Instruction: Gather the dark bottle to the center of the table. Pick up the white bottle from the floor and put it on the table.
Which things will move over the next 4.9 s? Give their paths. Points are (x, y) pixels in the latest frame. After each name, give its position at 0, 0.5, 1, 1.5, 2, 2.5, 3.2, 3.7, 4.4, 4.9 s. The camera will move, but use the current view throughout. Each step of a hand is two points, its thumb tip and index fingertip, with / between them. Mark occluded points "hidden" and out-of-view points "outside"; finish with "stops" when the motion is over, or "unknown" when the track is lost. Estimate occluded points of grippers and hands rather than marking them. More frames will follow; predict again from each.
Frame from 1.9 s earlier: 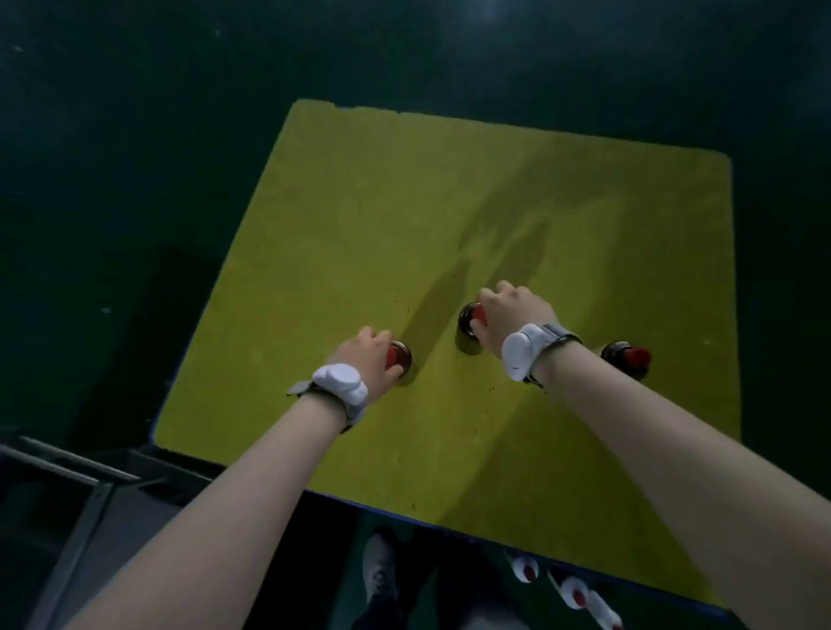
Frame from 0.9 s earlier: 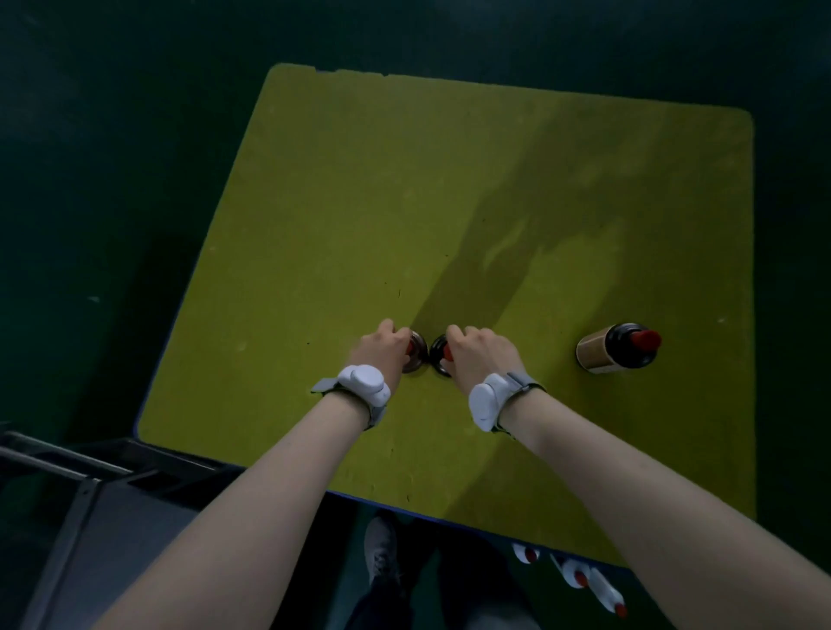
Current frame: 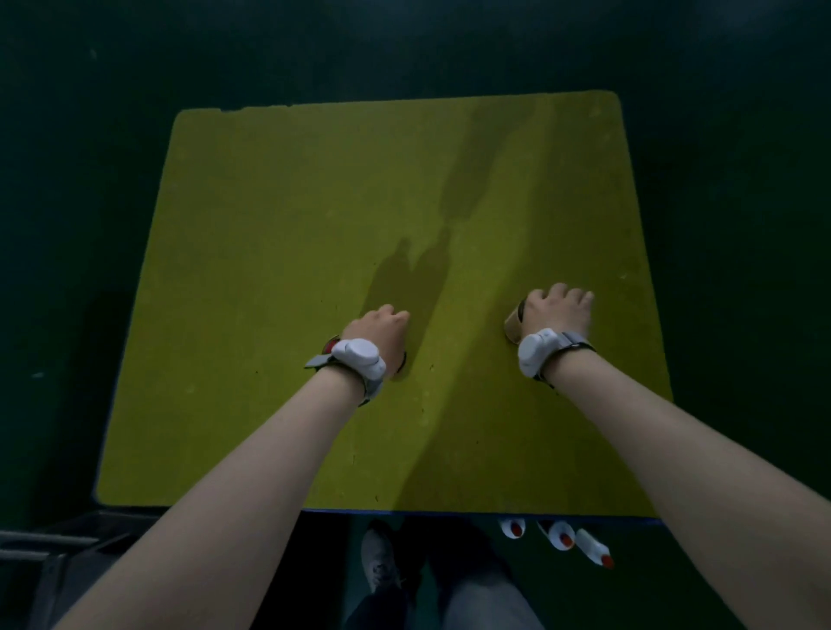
dark bottle with pale label: (523, 321) (517, 326) (431, 360) stops
left hand: (386, 334)/(397, 328) (396, 350)/(389, 342) (354, 378)/(348, 361) (331, 408)/(320, 389) (321, 443)/(306, 418) (374, 618)/(359, 571) outside outside/(557, 621) (535, 550)/(528, 526) unknown
right hand: (539, 313)/(547, 292) (532, 322)/(528, 322) (439, 352)/(438, 352) (429, 355)/(427, 354) (432, 376)/(430, 371) (456, 563)/(468, 544) outside outside (570, 553)/(570, 540) (563, 549)/(562, 533)

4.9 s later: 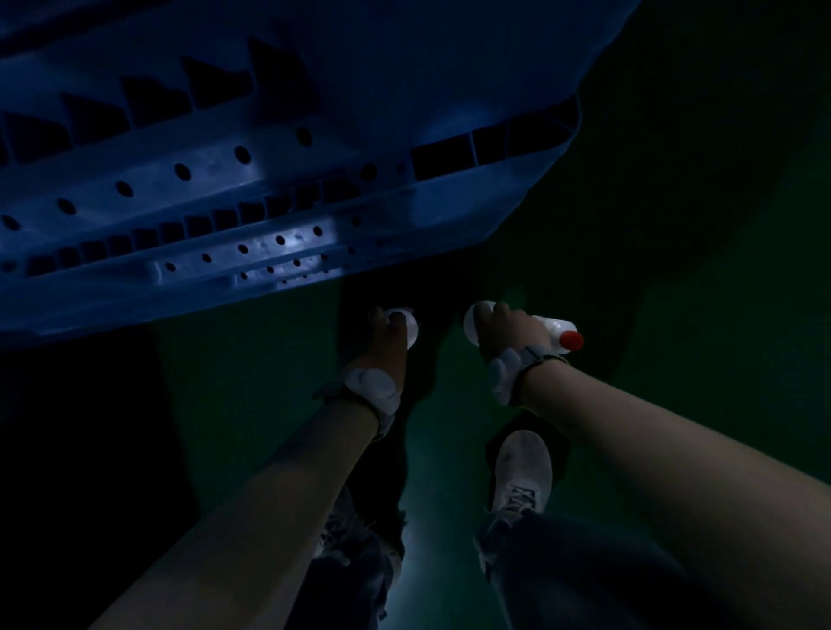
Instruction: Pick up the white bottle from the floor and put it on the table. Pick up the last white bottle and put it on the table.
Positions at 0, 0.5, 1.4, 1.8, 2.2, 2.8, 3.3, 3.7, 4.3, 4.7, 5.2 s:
white bottle with orange patch: (480, 322) (478, 347) hidden hidden hidden outside outside stops

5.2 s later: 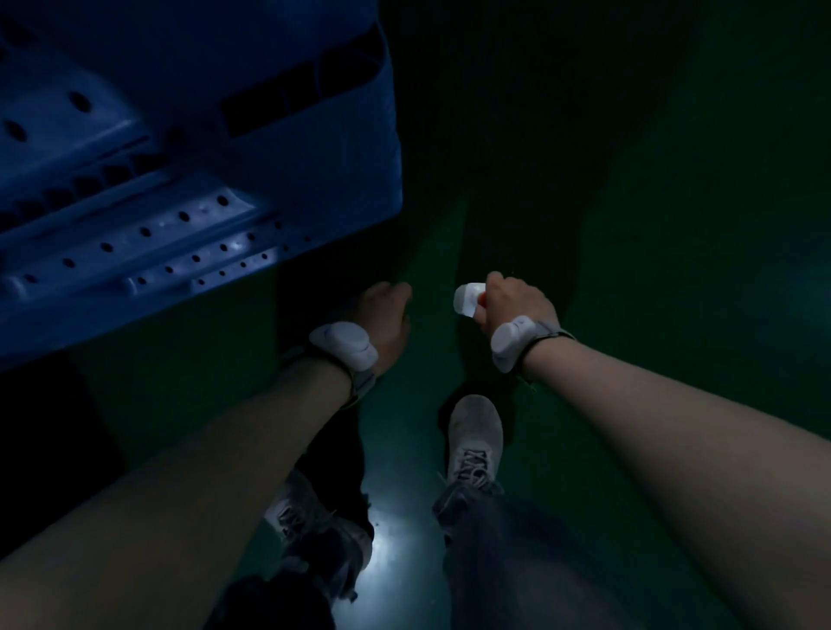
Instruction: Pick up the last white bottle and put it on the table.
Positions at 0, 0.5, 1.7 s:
small white bottle with red cap: (471, 300) (319, 257) hidden
left hand: (403, 315)/(400, 307) (176, 234)/(165, 212) unknown
right hand: (482, 299)/(495, 293) (204, 288)/(258, 192) unknown

